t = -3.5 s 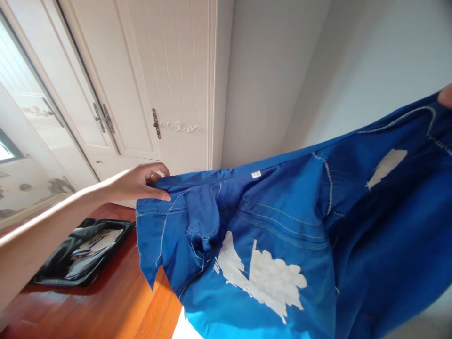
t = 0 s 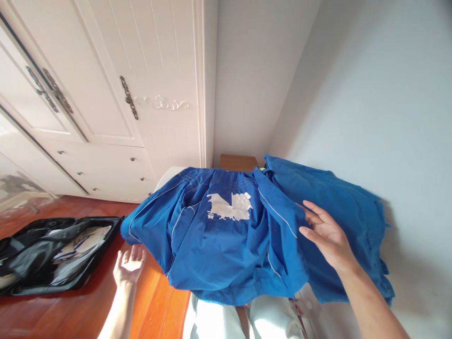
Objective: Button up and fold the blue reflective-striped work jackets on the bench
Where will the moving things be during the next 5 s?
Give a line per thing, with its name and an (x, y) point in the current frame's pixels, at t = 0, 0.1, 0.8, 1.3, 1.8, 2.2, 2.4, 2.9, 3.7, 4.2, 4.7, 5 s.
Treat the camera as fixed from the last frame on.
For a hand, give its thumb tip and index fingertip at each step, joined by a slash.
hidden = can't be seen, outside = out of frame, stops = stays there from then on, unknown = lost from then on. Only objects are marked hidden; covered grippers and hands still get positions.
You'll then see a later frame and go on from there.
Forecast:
blue work jacket with reflective stripes: (225, 235) (225, 235) (224, 233) (230, 234) (238, 230) (236, 232) (236, 233) (240, 231) (242, 234) stops
left hand: (127, 249)/(128, 250) (128, 246)/(128, 247) (126, 236)/(133, 233) (162, 228)/(158, 218) (251, 248)/(244, 227) (233, 260)/(234, 261) (240, 260)/(248, 265) (240, 249)/(243, 253) (255, 250)/(253, 259) (260, 252)/(258, 260) (261, 256)/(261, 263) (268, 258)/(263, 258)
right hand: (303, 225)/(304, 202) (302, 228)/(303, 201) (296, 262)/(284, 230) (272, 235)/(268, 232) (255, 241)/(247, 235) (263, 247)/(256, 241) (270, 250)/(263, 244) (274, 260)/(269, 252) (270, 259)/(267, 247) (275, 258)/(266, 245) (266, 259)/(262, 245) (265, 257)/(260, 248)

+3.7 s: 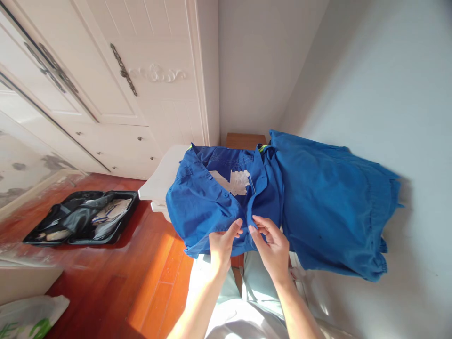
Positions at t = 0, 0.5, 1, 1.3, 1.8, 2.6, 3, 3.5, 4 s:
left hand: (241, 220)/(240, 228) (243, 222)/(243, 229) (244, 225)/(245, 231) (249, 227)/(247, 227) (242, 221)/(240, 220) unknown
right hand: (253, 228)/(253, 218) (257, 228)/(252, 217) (249, 228)/(247, 216) (248, 226)/(245, 218) (246, 225)/(242, 215) (247, 224)/(241, 218) (247, 221)/(240, 218) (247, 219)/(241, 218) (243, 222)/(246, 222)

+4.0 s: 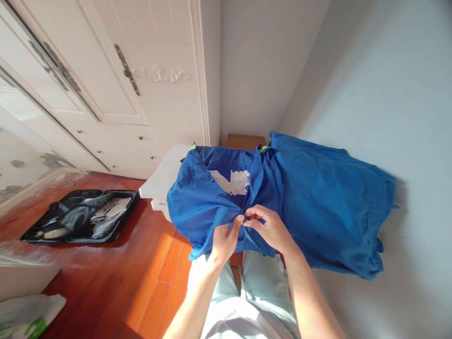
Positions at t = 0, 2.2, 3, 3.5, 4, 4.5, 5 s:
right hand: (244, 219)/(246, 220) (244, 213)/(241, 205) (234, 214)/(228, 210) (240, 214)/(229, 209) (235, 212)/(230, 207) (237, 211)/(234, 208) (237, 214)/(234, 210)

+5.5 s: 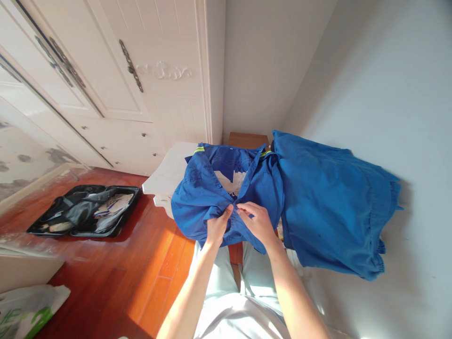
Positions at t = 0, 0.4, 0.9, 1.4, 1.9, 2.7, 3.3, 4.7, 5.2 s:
left hand: (233, 206)/(230, 205) (233, 206)/(232, 205) (233, 206)/(231, 206) (235, 208)/(233, 207) (236, 214)/(235, 216) (230, 227)/(231, 223) (223, 203)/(223, 196) (225, 204)/(231, 199) (231, 203)/(234, 203)
right hand: (240, 209)/(234, 208) (241, 209)/(235, 209) (241, 208)/(237, 208) (240, 209)/(238, 210) (238, 214)/(238, 215) (239, 197)/(242, 203) (245, 200)/(245, 205) (236, 204)/(233, 197) (238, 207)/(230, 198)

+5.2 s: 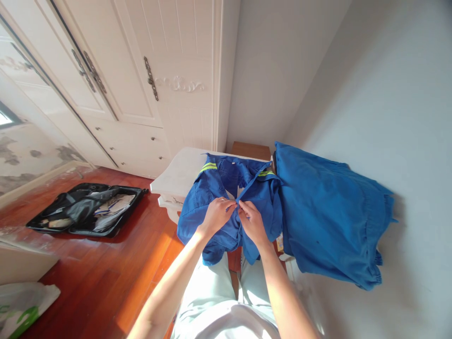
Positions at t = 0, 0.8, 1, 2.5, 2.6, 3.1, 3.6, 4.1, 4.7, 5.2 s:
left hand: (235, 205)/(238, 206) (236, 204)/(239, 206) (235, 204)/(237, 202) (238, 208)/(237, 202) (238, 208)/(238, 202) (242, 207)/(238, 204) (242, 204)/(238, 200) (238, 202)/(235, 198) (222, 197)/(218, 191) (221, 190)/(225, 189)
right hand: (241, 209)/(234, 201) (236, 207)/(233, 199) (237, 207)/(234, 199) (243, 202)/(239, 205) (244, 201)/(240, 204) (244, 203)/(242, 207) (241, 201)/(239, 205) (238, 208)/(237, 205) (237, 219)/(238, 224) (240, 189)/(247, 182)

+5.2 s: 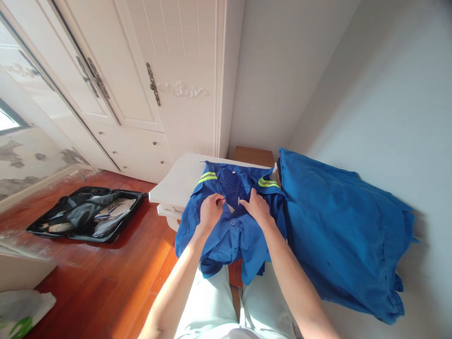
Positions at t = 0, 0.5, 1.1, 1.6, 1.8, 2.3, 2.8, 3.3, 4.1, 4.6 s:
left hand: (223, 200)/(226, 199) (229, 205)/(231, 200) (229, 206)/(232, 207) (230, 196)/(234, 197) (230, 197)/(235, 199) (230, 200)/(236, 199) (233, 200)/(234, 198) (237, 203)/(234, 201) (231, 205)/(232, 202) (226, 202)/(230, 197)
right hand: (242, 198)/(249, 191) (247, 202)/(242, 200) (238, 205)/(235, 203) (233, 205)/(231, 192) (234, 202)/(235, 190) (236, 202)/(238, 190) (239, 202)/(236, 193) (235, 202)/(232, 193) (237, 208)/(234, 197) (239, 210)/(234, 205)

